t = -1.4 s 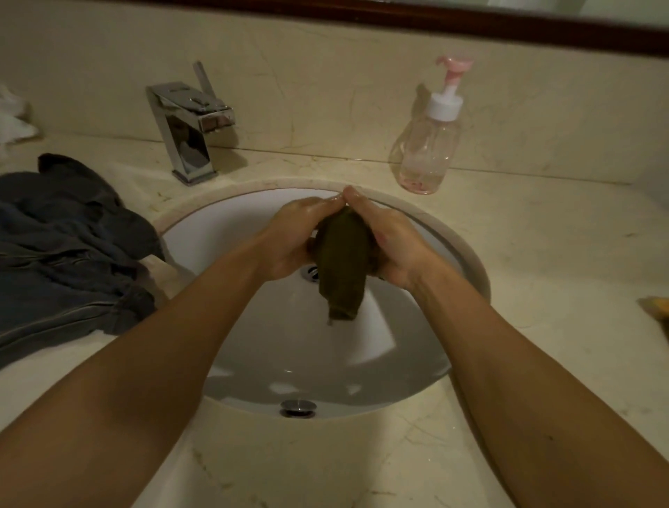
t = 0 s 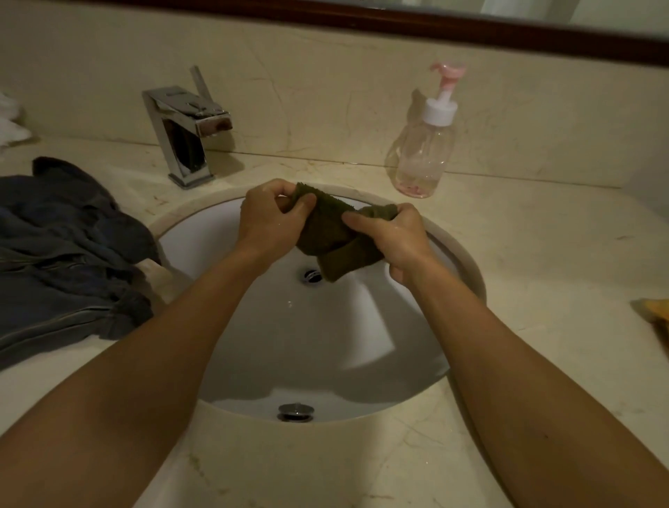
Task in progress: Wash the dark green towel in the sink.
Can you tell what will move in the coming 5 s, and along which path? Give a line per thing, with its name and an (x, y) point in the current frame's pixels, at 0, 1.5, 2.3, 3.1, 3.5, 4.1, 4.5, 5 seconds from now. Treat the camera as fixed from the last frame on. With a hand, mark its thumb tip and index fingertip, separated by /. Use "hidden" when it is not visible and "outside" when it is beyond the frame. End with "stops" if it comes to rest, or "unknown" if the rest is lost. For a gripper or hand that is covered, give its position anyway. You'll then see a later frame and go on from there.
dark green towel: (337, 233) (325, 246) (328, 229) (332, 272) (333, 266) (341, 255) (331, 245) (342, 278)
left hand: (310, 193)/(307, 192) (242, 176)/(244, 178) (242, 183)/(235, 179) (334, 217)/(340, 217) (338, 216)/(341, 206) (318, 201)/(318, 201) (306, 196)/(307, 192) (349, 231)/(346, 219)
right hand: (345, 215)/(372, 213) (418, 208)/(410, 197) (417, 200)/(418, 198) (343, 220)/(344, 232) (341, 209)/(327, 222) (363, 205)/(360, 218) (356, 211)/(355, 211) (324, 243)/(320, 227)

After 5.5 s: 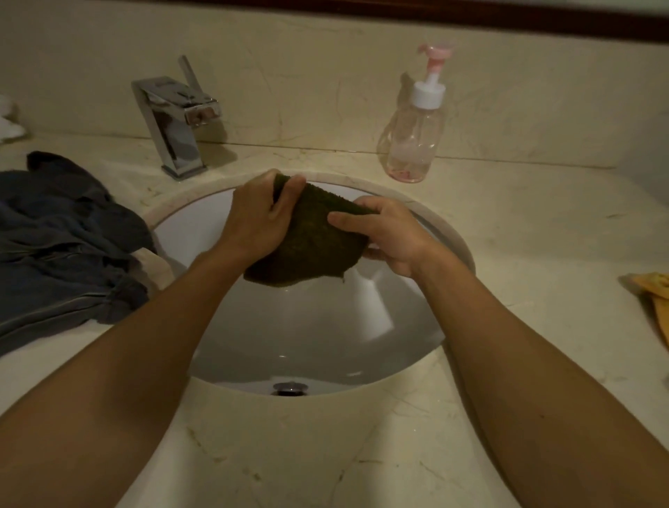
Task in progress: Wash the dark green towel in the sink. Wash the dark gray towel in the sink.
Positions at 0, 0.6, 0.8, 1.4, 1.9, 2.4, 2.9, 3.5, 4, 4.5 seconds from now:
dark green towel: (308, 235) (375, 206) (498, 193) outside outside outside stops
dark gray towel: (63, 249) (63, 249) (63, 249) (63, 249) (63, 249) (63, 249) outside outside outside outside
left hand: (300, 171)/(292, 195) (347, 175)/(350, 176) (472, 164)/(468, 163) outside outside (271, 249)/(247, 189) outside outside outside outside
right hand: (331, 218)/(334, 215) (417, 166)/(414, 155) (582, 136)/(572, 135) outside outside (307, 255)/(327, 191) outside/(67, 213) (6, 163)/(18, 165) outside (31, 261)/(39, 242)

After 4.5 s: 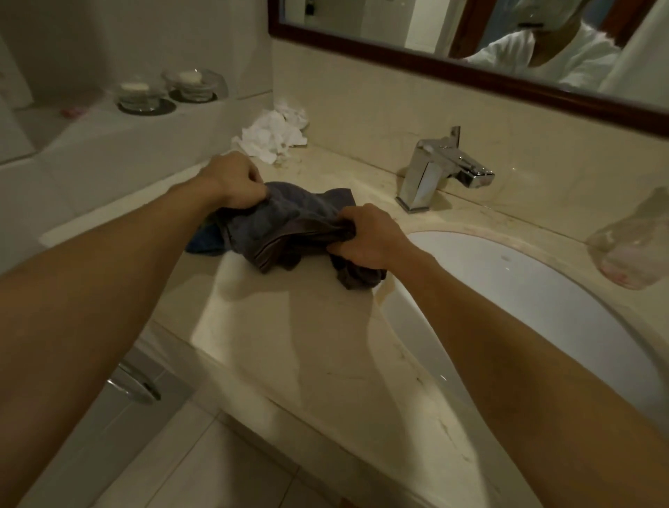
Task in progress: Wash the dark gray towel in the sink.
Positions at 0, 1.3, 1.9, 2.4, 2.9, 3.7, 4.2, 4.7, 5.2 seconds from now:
dark gray towel: (298, 228) (540, 312) (487, 331) stops
clear soap bottle with pink pump: (645, 246) (645, 246) (645, 246) (645, 246) (645, 246) (645, 246) (645, 246) (660, 241) (605, 304)
left hand: (270, 193)/(263, 195) (517, 242)/(507, 239) (480, 348)/(463, 313) (470, 247)/(454, 226) (458, 151)/(435, 121) (483, 161)/(466, 123) (636, 235)/(632, 181) (663, 282)/(654, 237) outside/(639, 315)
right hand: (329, 245)/(336, 235) (599, 303)/(612, 281) (500, 354)/(502, 322) (514, 282)/(526, 262) (452, 142)/(467, 120) (472, 155)/(500, 122) (660, 226)/outside (643, 237)/outside (607, 283)/(631, 305)

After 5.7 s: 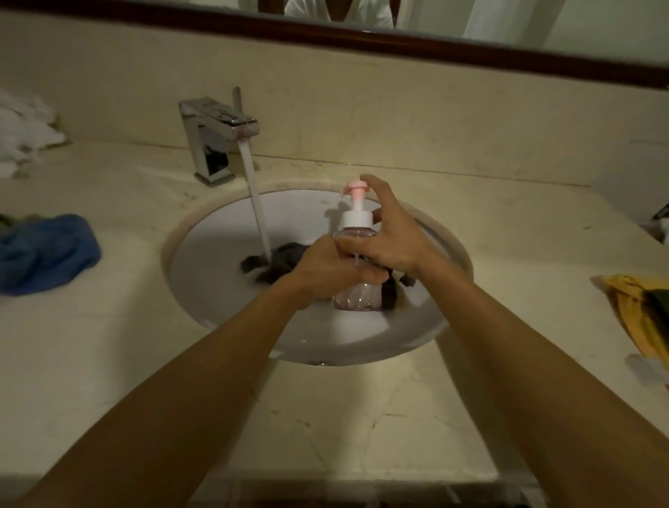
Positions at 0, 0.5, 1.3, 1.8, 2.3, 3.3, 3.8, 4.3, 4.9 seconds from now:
dark gray towel: (291, 262) (291, 262) (291, 262) (291, 262) (291, 262) (315, 259) (330, 248) (329, 254) (320, 264)
clear soap bottle with pink pump: (358, 255) (357, 263) (358, 249) (403, 167) (423, 146) stops
left hand: (385, 276)/(379, 248) (382, 275)/(375, 253) (380, 270)/(377, 241) (417, 198)/(384, 163) (417, 156)/(417, 161) (306, 278)/(296, 247) (320, 208)/(330, 218) (326, 214)/(330, 214) (309, 298)/(304, 253)
right hand: (338, 239)/(358, 177) (339, 243)/(353, 200) (340, 233)/(382, 172) (388, 162)/(406, 164) (408, 147)/(433, 143) (318, 277)/(323, 246) (335, 210)/(332, 221) (331, 215)/(324, 217) (342, 296)/(326, 255)

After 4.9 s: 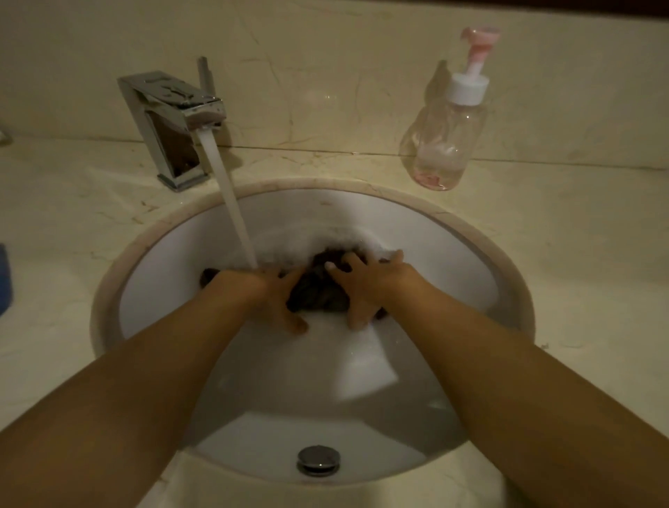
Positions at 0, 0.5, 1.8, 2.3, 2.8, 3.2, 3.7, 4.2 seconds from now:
dark gray towel: (321, 285) (320, 258) (328, 282) (336, 296) (323, 284) (324, 266) (311, 267) (328, 269)
left hand: (309, 327)/(304, 266) (299, 197)/(303, 218) (325, 220)/(338, 224) (335, 238)/(337, 259) (308, 325)/(310, 283) (318, 249)/(305, 236) (307, 198)/(318, 209) (322, 208)/(339, 222)
right hand: (351, 321)/(330, 268) (318, 200)/(317, 217) (321, 206)/(321, 219) (333, 245)/(351, 255) (332, 310)/(324, 267) (336, 230)/(331, 239) (302, 195)/(305, 212) (333, 187)/(332, 197)

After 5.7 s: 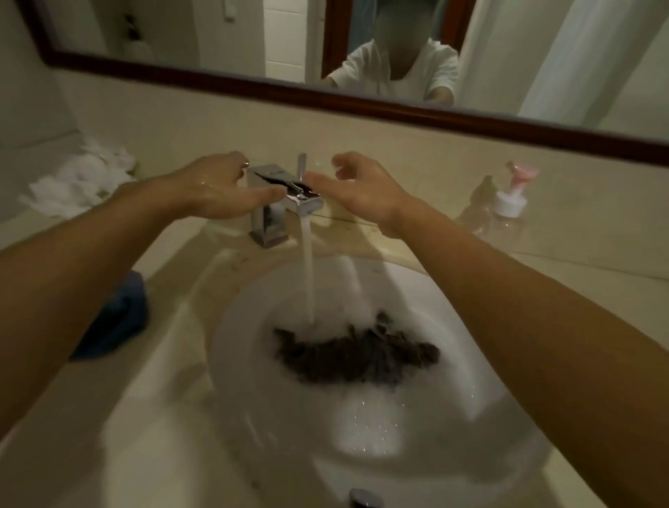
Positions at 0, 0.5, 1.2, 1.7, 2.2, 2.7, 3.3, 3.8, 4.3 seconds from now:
dark gray towel: (353, 356) (353, 356) (353, 356) (351, 336) (368, 341) (373, 350) (366, 345) (371, 356) (388, 362)
left hand: (286, 187)/(250, 162) (292, 189)/(267, 159) (362, 251)/(354, 206) (351, 383)/(332, 327) (378, 282)/(377, 289) (378, 277)/(369, 260) (366, 265)/(356, 250) (376, 277)/(361, 262) (395, 281)/(378, 261)
right hand: (304, 172)/(334, 161) (270, 180)/(300, 141) (361, 238)/(375, 218) (367, 376)/(359, 331) (388, 285)/(381, 295) (380, 279)/(370, 297) (375, 279)/(363, 287) (381, 283)/(372, 285) (390, 275)/(393, 281)

